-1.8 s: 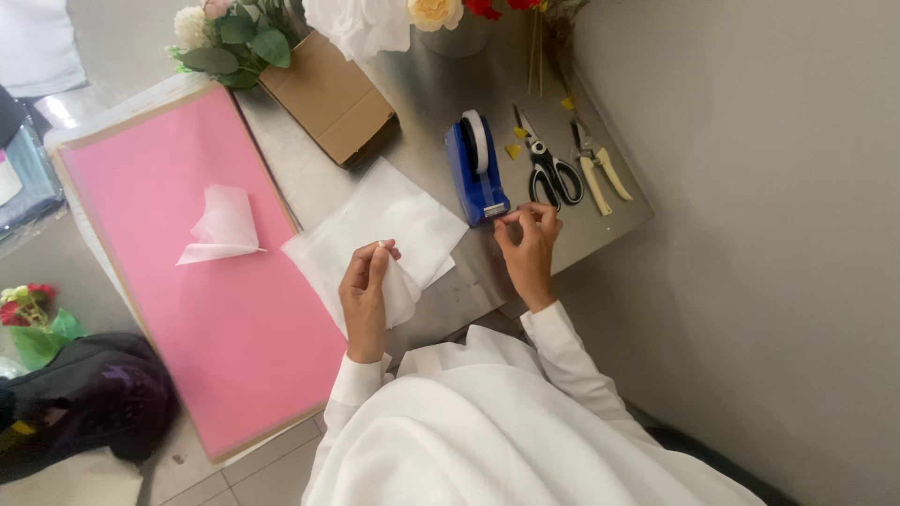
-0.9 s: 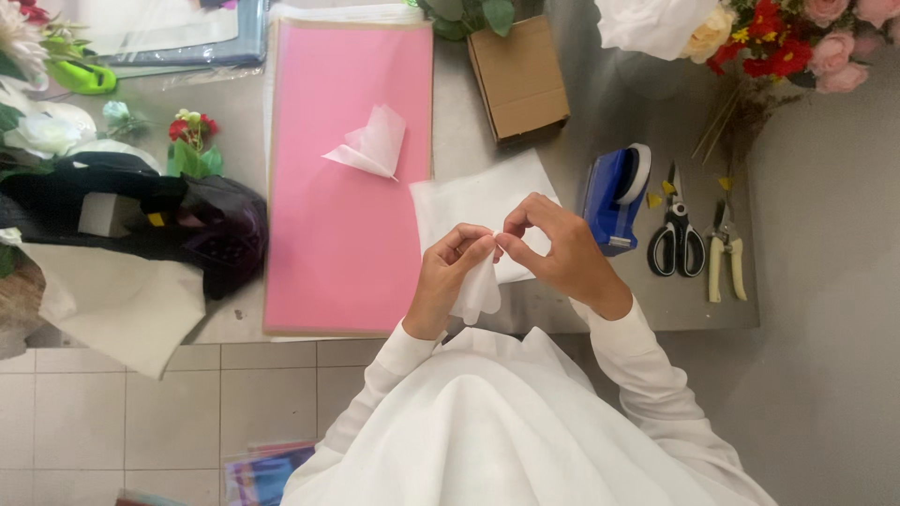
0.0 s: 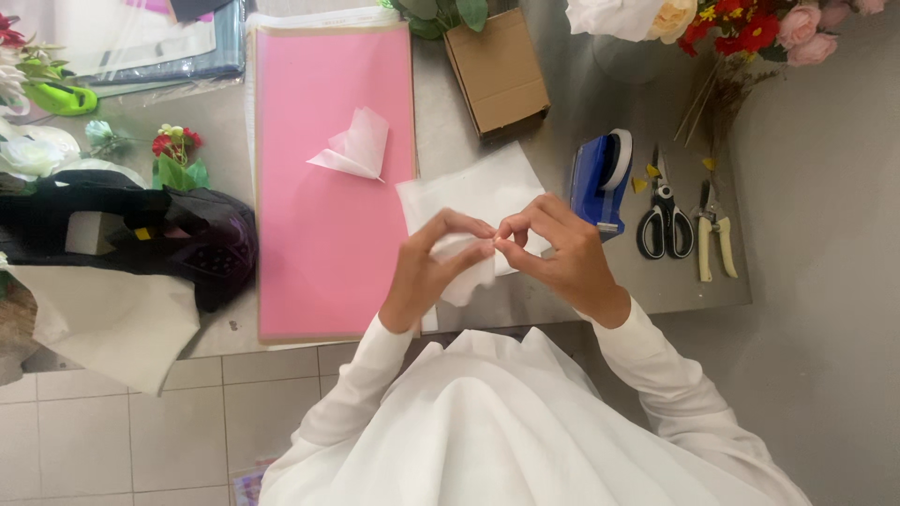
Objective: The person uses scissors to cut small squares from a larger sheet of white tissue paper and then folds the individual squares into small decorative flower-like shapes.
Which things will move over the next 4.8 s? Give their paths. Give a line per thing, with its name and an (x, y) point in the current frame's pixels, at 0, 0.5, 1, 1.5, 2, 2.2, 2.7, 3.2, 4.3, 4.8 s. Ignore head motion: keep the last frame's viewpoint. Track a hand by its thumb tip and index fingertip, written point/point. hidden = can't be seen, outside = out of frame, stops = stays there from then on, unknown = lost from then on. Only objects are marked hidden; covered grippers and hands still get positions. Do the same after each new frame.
white tissue paper square: (465, 274) (463, 305) (466, 289) (475, 284) (451, 321) (466, 306) (474, 313) (479, 278) (485, 277) (454, 272)
left hand: (498, 251)/(488, 235) (495, 275)/(502, 273) (495, 254)/(492, 246) (496, 257)/(495, 234) (494, 283)/(500, 296) (484, 263)/(495, 261) (490, 269)/(498, 272) (495, 247)/(493, 238) (495, 226)/(508, 225) (491, 243)/(491, 250)
right hand: (493, 244)/(499, 239) (501, 270)/(495, 264) (499, 249)/(497, 241) (499, 244)/(498, 241) (496, 281)/(501, 277) (489, 262)/(499, 260) (494, 264)/(496, 262) (501, 239)/(504, 236) (501, 231)/(505, 230) (500, 232)/(497, 231)

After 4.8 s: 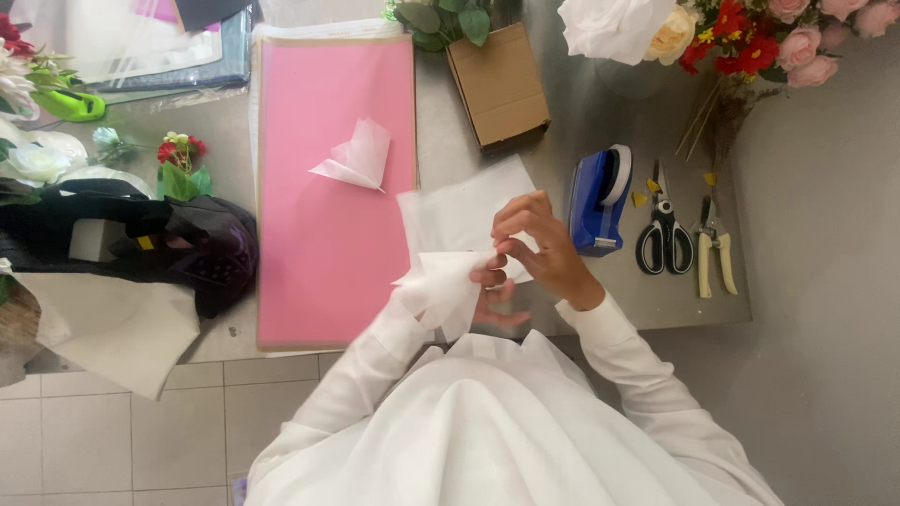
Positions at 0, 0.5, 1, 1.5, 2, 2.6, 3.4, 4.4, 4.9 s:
white tissue paper square: (450, 285) (447, 239) (310, 152) stops
white tissue paper square: (468, 212) (468, 212) (468, 212) (440, 223) (453, 230) (449, 232) (631, 153) (475, 269) (444, 247)
left hand: (489, 256)/(488, 264) (475, 250)/(472, 264) (346, 170)/(317, 166) (419, 248)/(430, 258) (443, 260)/(438, 250) (434, 265)/(423, 248) (430, 260)/(414, 253) (447, 250)/(478, 241) (432, 237)/(452, 234)
right hand: (497, 247)/(493, 245) (501, 238)/(503, 265) (461, 303)/(456, 273) (472, 257)/(472, 227) (450, 275)/(463, 271) (453, 256)/(457, 254) (634, 196)/(638, 188) (494, 242)/(482, 227) (505, 270)/(510, 256)

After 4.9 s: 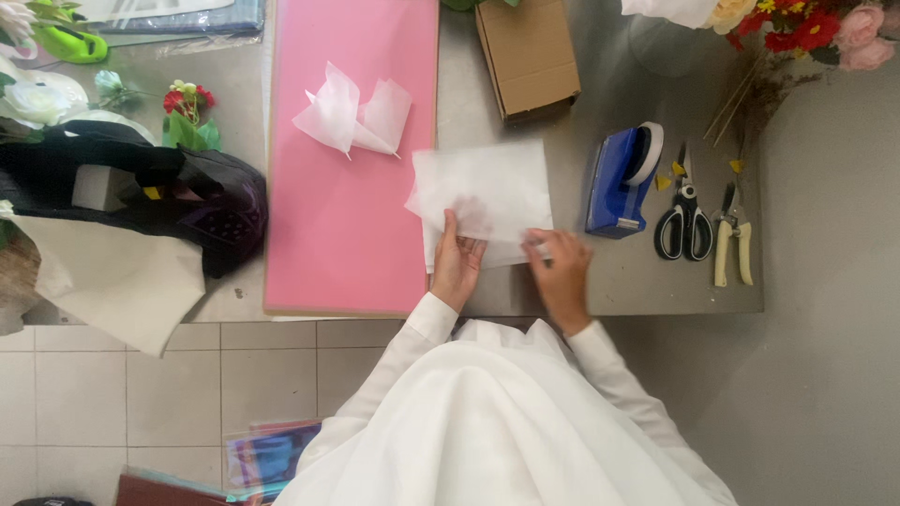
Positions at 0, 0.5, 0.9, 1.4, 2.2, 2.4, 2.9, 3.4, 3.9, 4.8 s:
white tissue paper square: (475, 211) (483, 219) (497, 230) (506, 228) (512, 210) (529, 234) (520, 226) (534, 252) (514, 271) (506, 257)
left hand: (449, 206)/(468, 205) (458, 216)/(484, 224) (482, 229)/(481, 230) (486, 231)/(486, 249) (543, 276)/(507, 180) (563, 254)/(550, 187) (497, 261)/(499, 203) (570, 237)/(575, 241) (551, 225)/(547, 261) (529, 231)/(533, 237)
right hand: (521, 244)/(527, 230) (514, 263)/(502, 258) (531, 238)/(533, 240) (507, 256)/(508, 259) (518, 251)/(531, 223) (523, 253)/(522, 224) (591, 217)/(587, 216) (573, 223)/(574, 221) (570, 230)/(565, 227) (626, 212)/(630, 208)

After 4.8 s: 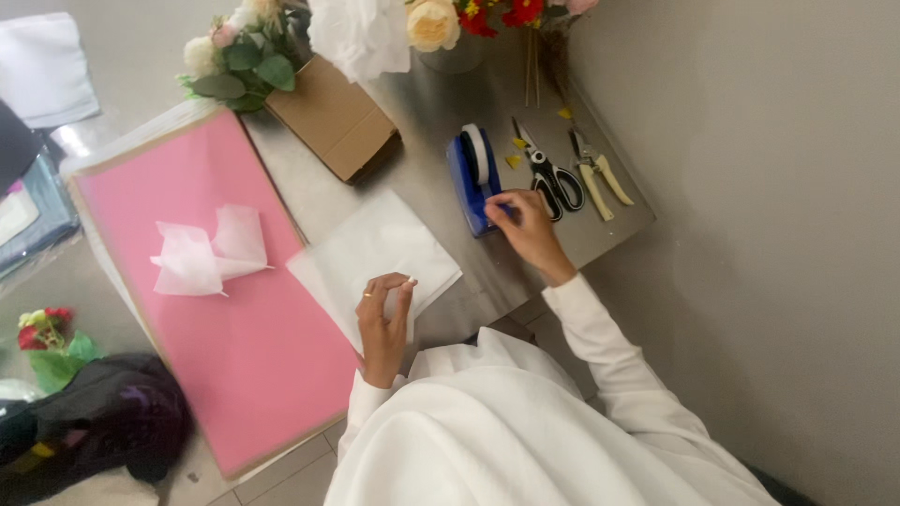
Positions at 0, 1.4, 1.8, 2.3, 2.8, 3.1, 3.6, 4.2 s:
white tissue paper square: (402, 312) (379, 314) (339, 343) (366, 334) (365, 340) (355, 372) (357, 345) (353, 384)
left hand: (406, 282)/(414, 283) (363, 274)/(372, 264) (332, 304)/(332, 294) (347, 299)/(355, 292) (366, 297)/(359, 290) (367, 315)/(368, 306) (366, 315)/(352, 295) (374, 326)/(390, 332)
right hand: (487, 211)/(490, 203) (389, 281)/(389, 276) (334, 300)/(340, 298) (346, 300)/(330, 265) (361, 302)/(356, 297) (361, 314)/(350, 310) (360, 306)/(362, 301) (372, 328)/(367, 329)

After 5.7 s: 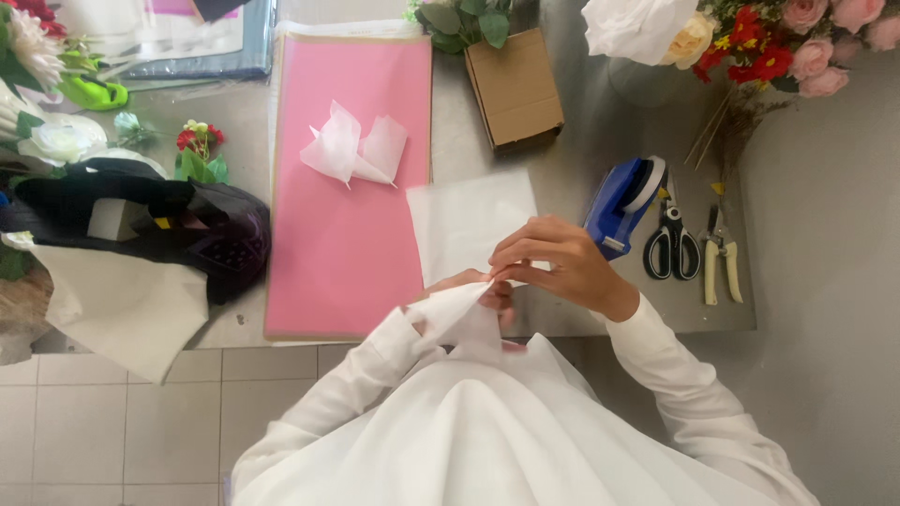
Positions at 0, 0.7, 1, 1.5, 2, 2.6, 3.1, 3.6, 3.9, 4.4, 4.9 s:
white tissue paper square: (457, 311) (431, 285) (470, 263) (470, 305) (480, 250) (346, 141) (361, 136) stops
white tissue paper square: (472, 228) (472, 228) (472, 228) (472, 228) (472, 228) (472, 228) (426, 210) (440, 217) (623, 143) (471, 215) (475, 238)
left hand: (494, 280)/(497, 284) (498, 267)/(511, 271) (501, 260)/(483, 231) (484, 258)/(487, 279) (520, 291)/(525, 279) (366, 158)/(350, 167) (435, 251)/(404, 240) (447, 264)/(440, 261) (451, 264)/(442, 233) (464, 238)/(499, 217) (435, 244)/(484, 237)
right hand: (497, 273)/(493, 271) (496, 264)/(496, 261) (501, 239)/(505, 235) (496, 257)/(491, 252) (508, 197)/(510, 227) (440, 298)/(443, 267) (448, 268)/(465, 260) (513, 198)/(511, 201) (707, 137)/(710, 122) (465, 290)/(456, 270) (477, 291)/(467, 261)

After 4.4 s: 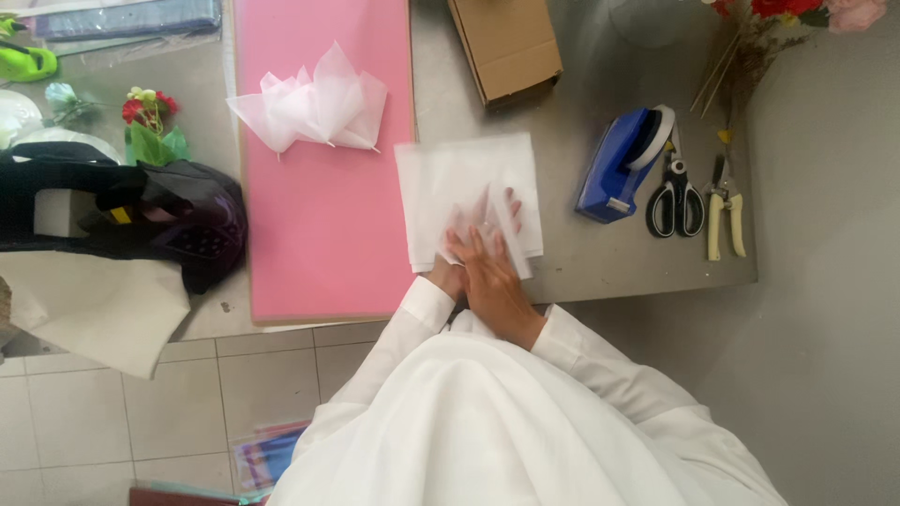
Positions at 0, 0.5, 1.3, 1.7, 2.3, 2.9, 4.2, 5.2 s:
white tissue paper square: (478, 214) (484, 230) (453, 226) (477, 220) (476, 229) (545, 257) (583, 349) (623, 257)
left hand: (456, 210)/(492, 185) (424, 218)/(476, 206) (443, 217)/(464, 217) (441, 215)/(465, 219) (402, 217)/(392, 219) (536, 244)/(532, 225) (529, 231)/(532, 265) (490, 222)/(489, 228)
right hand: (460, 266)/(449, 245) (473, 266)/(461, 235) (543, 225)/(551, 223) (490, 253)/(487, 255) (490, 237)/(491, 246) (551, 223)/(572, 220) (544, 239)/(543, 220) (632, 197)/(625, 201)

